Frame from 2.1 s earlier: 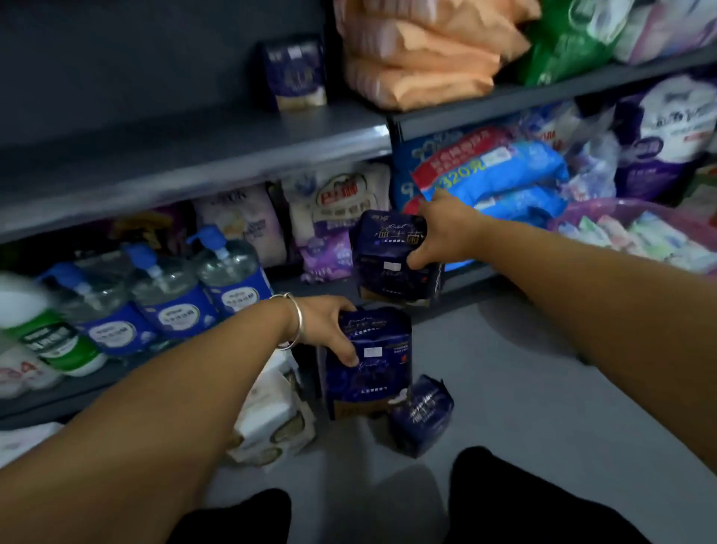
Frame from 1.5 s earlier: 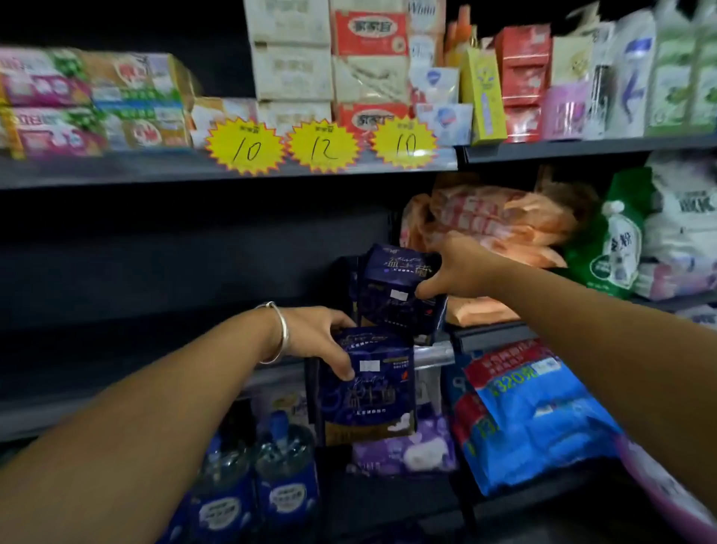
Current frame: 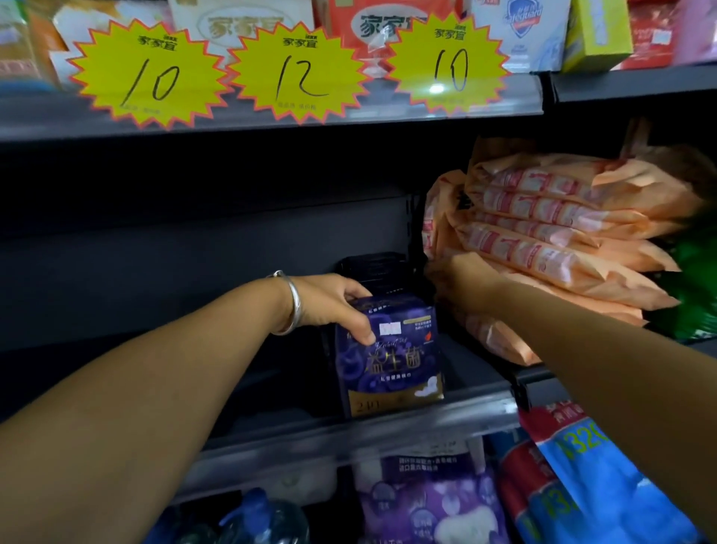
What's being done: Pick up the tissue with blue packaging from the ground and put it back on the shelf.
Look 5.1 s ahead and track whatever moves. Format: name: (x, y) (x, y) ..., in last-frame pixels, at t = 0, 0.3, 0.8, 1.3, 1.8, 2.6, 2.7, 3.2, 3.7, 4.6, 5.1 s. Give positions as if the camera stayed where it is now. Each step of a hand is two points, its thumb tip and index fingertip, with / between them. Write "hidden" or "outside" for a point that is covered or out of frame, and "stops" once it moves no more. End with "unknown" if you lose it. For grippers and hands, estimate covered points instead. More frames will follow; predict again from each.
dark blue tissue pack: (392, 286) (404, 279) (405, 289) (404, 296) stops
dark blue tissue pack: (388, 356) (411, 344) (394, 352) (388, 354) (387, 345) stops
dark blue tissue pack: hidden hidden hidden hidden outside outside outside outside outside (593, 454) (397, 243)
dark blue tissue pack: outside outside outside outside outside outside outside outside outside outside (296, 325)
left hand: (373, 346)/(381, 316) (405, 340)/(396, 298) (387, 346)/(380, 300) (382, 353)/(367, 278) outside/(453, 500) outside outside outside outside outside/(403, 496) (279, 304)/(311, 257)
right hand: (437, 291)/(424, 270) (464, 290)/(449, 287) (450, 299)/(435, 296) (454, 325)/(441, 315) outside outside outside outside outside (580, 418)/(555, 306) (405, 232)/(428, 170)

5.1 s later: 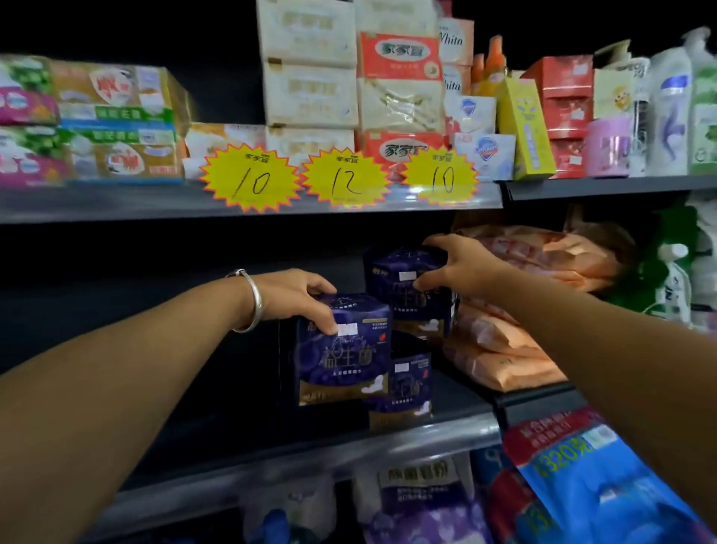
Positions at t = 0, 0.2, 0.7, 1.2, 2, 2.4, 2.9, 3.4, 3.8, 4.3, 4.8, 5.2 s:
dark blue tissue pack: (408, 292) (400, 291) (382, 280) (387, 289) (380, 287) (379, 278) (377, 266) (377, 266) hidden hidden hidden hidden
dark blue tissue pack: (343, 349) (338, 317) (335, 287) (350, 292) (351, 290) (386, 279) (389, 292) (390, 292) (402, 295) stops
left hand: (338, 332)/(343, 301) (332, 298)/(346, 282) (328, 272)/(331, 252) (342, 280)/(343, 259) (343, 279)/(343, 258) (378, 266)/(375, 240) (384, 301)/(356, 269) (373, 314)/(357, 294) (335, 363)/(333, 338) outside outside outside
right hand: (412, 284)/(426, 239) (405, 279)/(417, 249) (379, 270)/(383, 257) (386, 301)/(398, 265) (387, 289)/(394, 285) (412, 283)/(412, 283) (399, 311)/(408, 295) (415, 309)/(417, 309) (466, 366)/(453, 348) outside outside outside

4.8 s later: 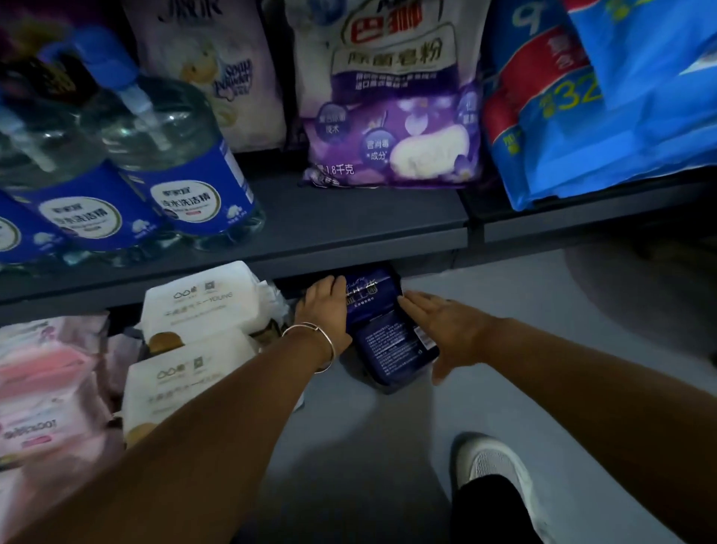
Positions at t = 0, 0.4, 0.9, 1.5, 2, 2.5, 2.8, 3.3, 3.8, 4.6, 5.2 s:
dark blue tissue pack: (365, 292) (368, 293) (363, 306) (310, 180) hidden hidden hidden outside hidden hidden hidden
dark blue tissue pack: (394, 349) (394, 348) (415, 347) (542, 297) hidden hidden hidden hidden hidden hidden hidden
left hand: (350, 333)/(340, 270) (349, 326)/(340, 266) (352, 344)/(338, 286) (287, 244)/(235, 96) unknown
right hand: (431, 375)/(399, 289) (419, 362)/(394, 294) (440, 367)/(410, 302) (588, 309)/(531, 170) unknown

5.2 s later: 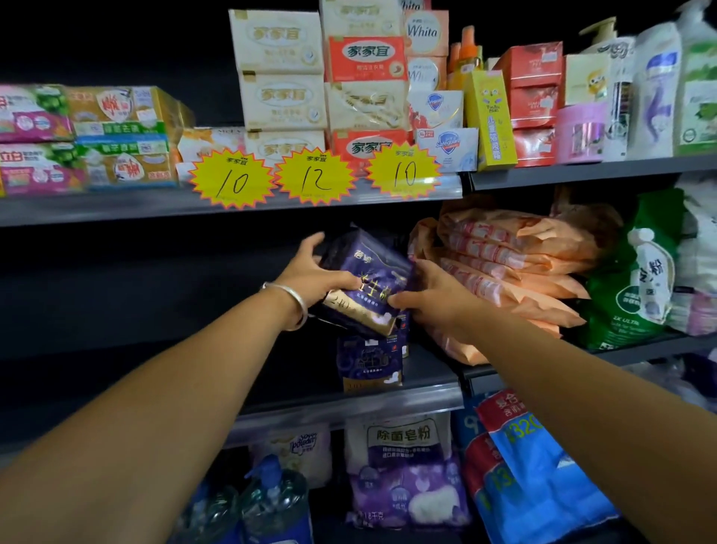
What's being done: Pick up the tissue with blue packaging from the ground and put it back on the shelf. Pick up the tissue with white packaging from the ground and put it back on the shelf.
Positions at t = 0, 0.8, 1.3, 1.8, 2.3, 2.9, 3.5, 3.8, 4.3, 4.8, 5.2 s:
dark blue tissue pack: (365, 283) (378, 302) stops
left hand: (368, 281)/(328, 235) (356, 311)/(326, 264) (355, 332)/(328, 296) (316, 489)/(313, 453) outside outside outside outside outside outside outside
right hand: (387, 301)/(398, 268) (380, 301)/(392, 258) (387, 306)/(418, 259) (374, 479)/(378, 443) outside outside outside outside outside outside outside

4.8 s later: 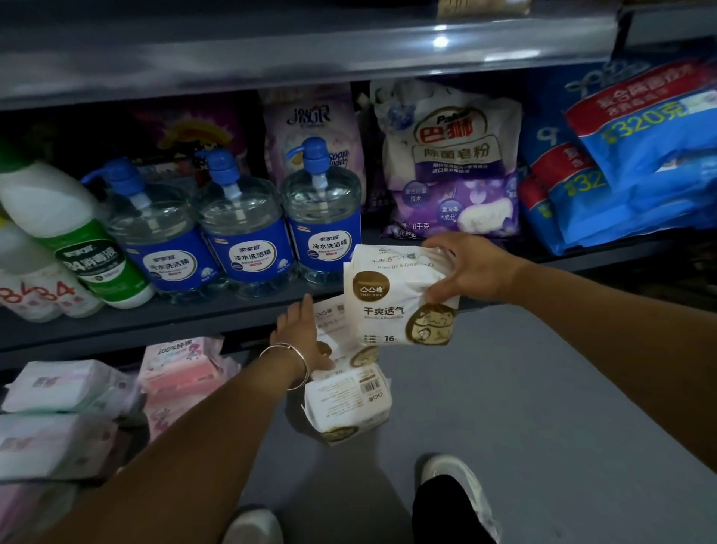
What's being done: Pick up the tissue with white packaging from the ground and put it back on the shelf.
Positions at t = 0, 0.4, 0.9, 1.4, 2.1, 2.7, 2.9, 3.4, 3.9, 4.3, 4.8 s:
white tissue pack with gold cat: (403, 295) (393, 285) (338, 124) outside outside outside outside outside outside stops
white tissue pack with gold cat: (339, 331) (329, 346) (201, 314) outside outside outside outside outside outside outside outside
left hand: (335, 364)/(306, 293) (323, 352)/(307, 318) (179, 273)/(175, 211) outside outside outside outside outside outside outside outside
right hand: (423, 299)/(418, 249) (419, 288)/(409, 245) (383, 73)/outside outside outside outside outside outside outside outside outside

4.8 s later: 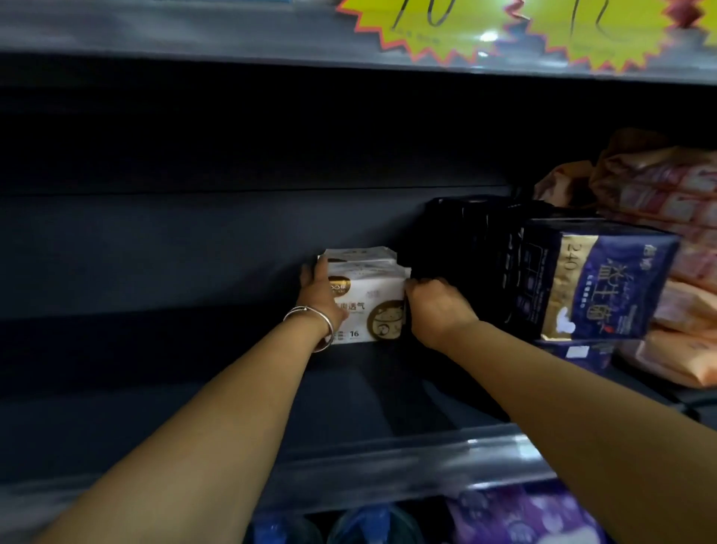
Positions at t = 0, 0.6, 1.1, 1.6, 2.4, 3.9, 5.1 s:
white tissue pack with gold cat: (367, 303) (369, 337) (369, 337) (369, 337) (369, 337) (369, 337) hidden
white tissue pack with gold cat: outside outside outside outside outside outside (344, 310)
white tissue pack with gold cat: outside outside outside outside outside outside (454, 436)
left hand: (345, 313)/(324, 252) outside outside outside outside outside (345, 289)/(340, 234)
right hand: (419, 310)/(409, 285) outside/(434, 515) outside outside outside outside (518, 410)/(434, 344)

